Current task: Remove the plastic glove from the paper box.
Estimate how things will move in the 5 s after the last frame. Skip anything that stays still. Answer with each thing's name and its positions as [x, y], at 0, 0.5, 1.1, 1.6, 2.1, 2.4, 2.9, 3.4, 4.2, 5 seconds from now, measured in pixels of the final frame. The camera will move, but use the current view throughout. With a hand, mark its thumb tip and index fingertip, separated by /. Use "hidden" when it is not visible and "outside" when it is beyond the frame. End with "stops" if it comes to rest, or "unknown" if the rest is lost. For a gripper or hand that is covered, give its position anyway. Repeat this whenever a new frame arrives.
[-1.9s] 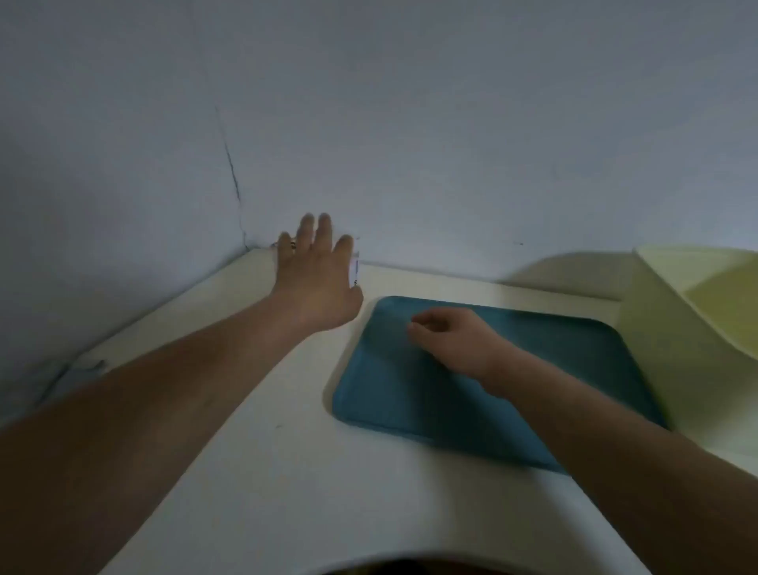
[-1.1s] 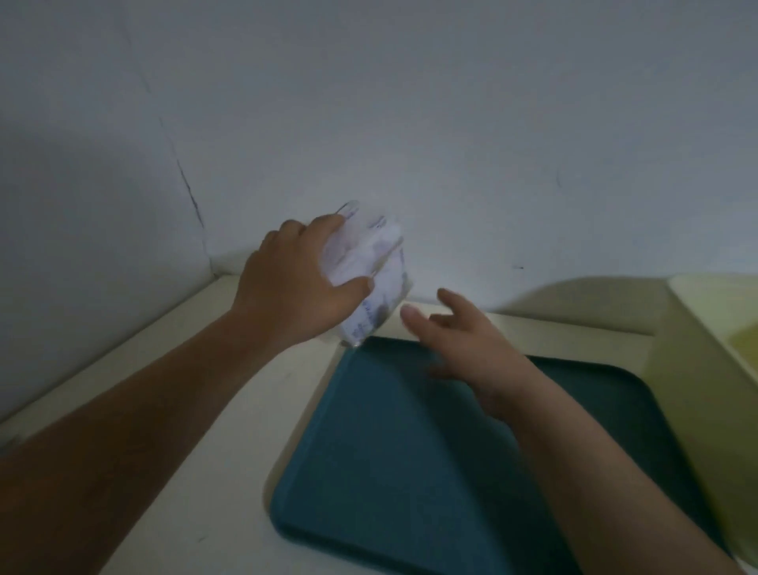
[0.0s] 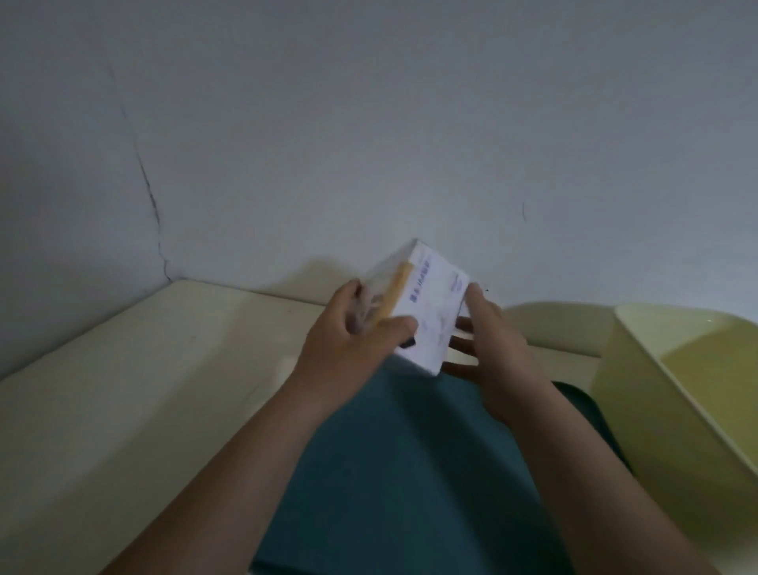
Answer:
white paper glove box: [415, 306] [434, 312] [456, 317] [472, 305] [452, 329] [453, 331] [431, 346] [495, 322] [571, 221] [578, 237]
bundle of clear plastic gloves: hidden hidden hidden [420, 310] [404, 337] [408, 335] [386, 347] [404, 352] [466, 398] [467, 428]
left hand: [413, 318]/[384, 285] [396, 291]/[386, 272] [404, 309]/[391, 296] [403, 346]/[409, 344] [411, 374]/[419, 269] [434, 382]/[427, 284] [436, 344]/[440, 355] [401, 367]/[396, 355] [432, 441]/[412, 405] [374, 268]/[411, 232]
right hand: [471, 275]/[449, 297] [440, 318]/[447, 289] [465, 319]/[464, 287] [483, 307]/[471, 284] [475, 326]/[457, 300] [470, 319]/[454, 296] [439, 327]/[426, 305] [492, 306]/[494, 282] [573, 201]/[579, 206] [579, 231]/[547, 230]

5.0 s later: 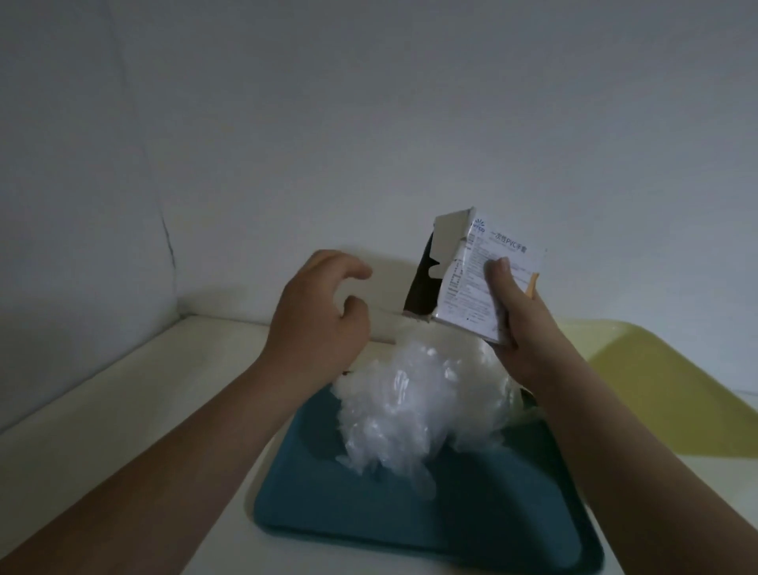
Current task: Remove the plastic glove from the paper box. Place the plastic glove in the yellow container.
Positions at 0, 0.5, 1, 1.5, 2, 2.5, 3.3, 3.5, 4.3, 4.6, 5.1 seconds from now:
white paper glove box: [474, 275] [460, 288] [447, 282] [426, 282] [278, 302] [265, 364] stops
bundle of clear plastic gloves: [424, 397] [424, 397] [424, 397] [424, 397] [424, 397] [417, 411] [422, 393] [440, 394] [452, 359] [456, 353] [461, 350]
teal plastic tray: [426, 468] [426, 468] [426, 468] [426, 468] [426, 468] [426, 468] [426, 468] [418, 474] [426, 421] [446, 424] [446, 424]
left hand: [349, 300]/[373, 275] [406, 325]/[412, 256] [417, 224]/[421, 257] [471, 262]/[471, 271] [292, 342]/[293, 345] [375, 387]/[370, 343] [360, 411]/[349, 360] [400, 510]/[373, 388] [409, 422]/[391, 360] [392, 383]/[392, 369] [397, 356]/[388, 380]
right hand: [488, 269]/[473, 268] [478, 267]/[462, 275] [470, 259]/[446, 267] [448, 253]/[427, 263] [360, 396]/[382, 336] [384, 379]/[401, 371] [425, 420]/[435, 355] [391, 534]/[405, 397] [420, 489]/[431, 376] [389, 416]/[413, 368] [417, 384]/[433, 349]

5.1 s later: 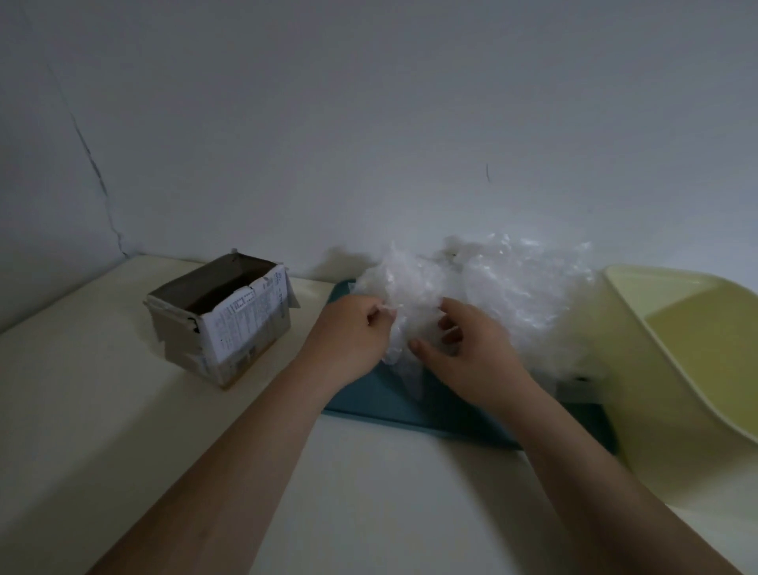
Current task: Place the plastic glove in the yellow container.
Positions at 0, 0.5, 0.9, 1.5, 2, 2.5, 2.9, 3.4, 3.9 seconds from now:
bundle of clear plastic gloves: [471, 302] [460, 305] [481, 306] [472, 298] [498, 328] stops
clear plastic glove: hidden hidden hidden hidden [408, 348] [377, 334] [411, 337] [424, 308] [484, 329]
left hand: [388, 307]/[377, 336] [368, 284]/[359, 319] [400, 288]/[416, 289] [371, 310]/[364, 291] [394, 268]/[413, 296] [375, 264]/[374, 251] [424, 276]/[435, 299] [352, 255]/[374, 259] [439, 260]/[462, 274]
right hand: [413, 341]/[432, 299] [428, 296]/[433, 292] [393, 336]/[396, 327] [506, 264]/[476, 274] [443, 289]/[404, 294] [462, 252]/[474, 244] [440, 293]/[428, 295] [509, 241]/[508, 312] [524, 259]/[483, 300]

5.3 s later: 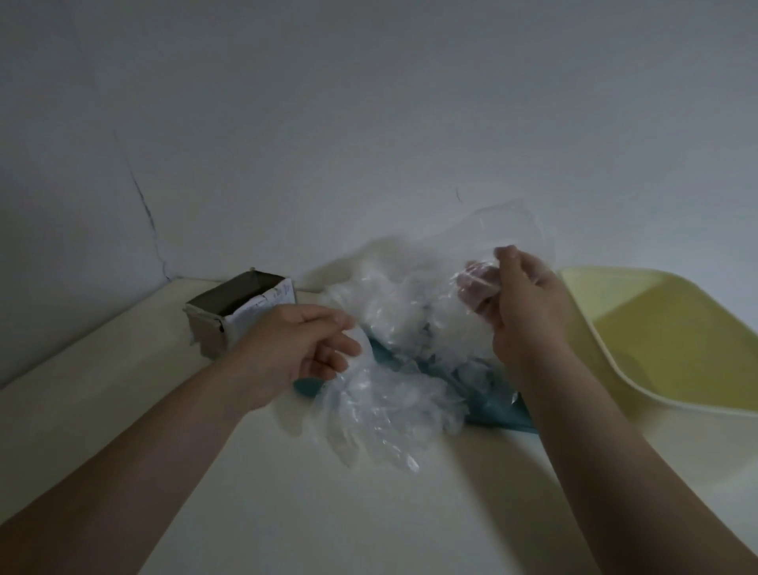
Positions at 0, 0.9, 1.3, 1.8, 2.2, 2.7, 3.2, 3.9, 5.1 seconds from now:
clear plastic glove: [474, 279] [382, 360] [379, 342] [394, 296] [409, 323] [413, 295] [439, 304] [462, 301] [653, 320]
left hand: [338, 321]/[351, 326] [351, 326]/[357, 325] [351, 319]/[345, 312] [335, 254]/[336, 256] [357, 255]/[365, 257] [351, 300]/[354, 296] [403, 289]/[403, 310] [416, 267]/[424, 260] [476, 201]/[497, 205]
right hand: [501, 251]/[491, 256] [401, 327]/[391, 338] [421, 311]/[408, 321] [444, 273]/[434, 284] [443, 258]/[424, 258] [464, 254]/[449, 256] [459, 260]/[459, 268] [486, 258]/[473, 270] [682, 285]/[678, 290]

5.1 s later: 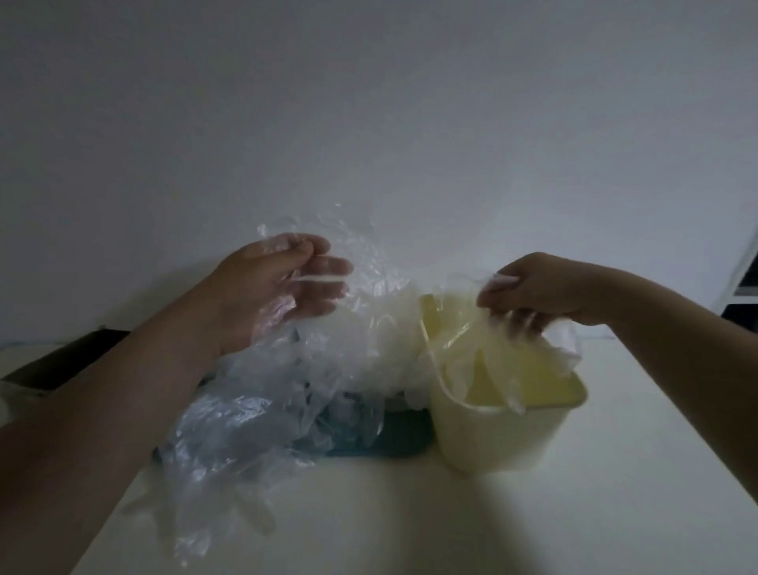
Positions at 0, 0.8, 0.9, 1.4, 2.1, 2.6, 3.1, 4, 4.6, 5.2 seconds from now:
clear plastic glove: [474, 338] [490, 344] [495, 353] [480, 391] hidden hidden hidden hidden hidden hidden
clear plastic glove: hidden hidden hidden hidden [256, 444] [228, 411] [236, 360] [244, 373] [244, 441] [264, 439]
left hand: [310, 250]/[326, 254] [462, 315]/[459, 304] [472, 314]/[465, 303] [400, 287]/[399, 273] [254, 491]/[245, 442] [181, 371]/[181, 399] [234, 401]/[253, 378] [192, 328]/[199, 329] [205, 360]/[217, 380] [187, 414]/[187, 426]
right hand: [488, 307]/[488, 311] [535, 262]/[514, 255] [506, 296]/[494, 303] [442, 388]/[445, 366] [294, 419]/[307, 431] [295, 378]/[301, 403] [257, 346]/[261, 361] [325, 336]/[331, 367] [263, 382]/[257, 388] [269, 416]/[281, 420]

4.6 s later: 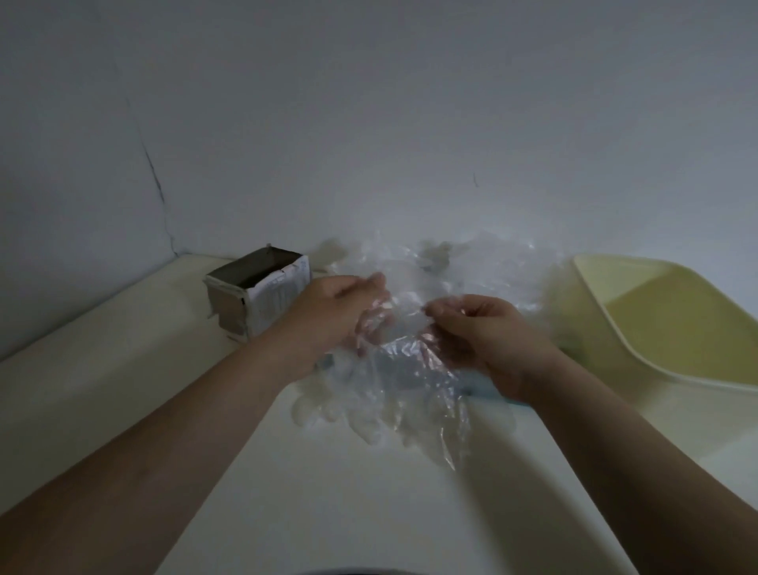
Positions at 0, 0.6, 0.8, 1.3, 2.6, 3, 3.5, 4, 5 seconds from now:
clear plastic glove: [409, 362] [420, 365] [427, 362] [424, 354] [633, 302] [692, 331] [643, 361] hidden hidden
clear plastic glove: hidden hidden hidden hidden [379, 407] [379, 407] [379, 407] [379, 407] [404, 326]
left hand: [380, 282]/[384, 303] [345, 331]/[346, 340] [378, 322]/[358, 326] [370, 293]/[365, 289] [623, 184]/[612, 191] [661, 269]/[648, 252] [583, 241]/[583, 233] [394, 324]/[389, 325] [398, 286]/[386, 255]
right hand: [431, 312]/[423, 316] [442, 342]/[440, 350] [451, 334]/[447, 345] [464, 334]/[457, 342] [668, 287]/[649, 274] [704, 277]/[685, 285] [626, 360]/[605, 338] [476, 304]/[462, 313] [420, 293]/[421, 283]

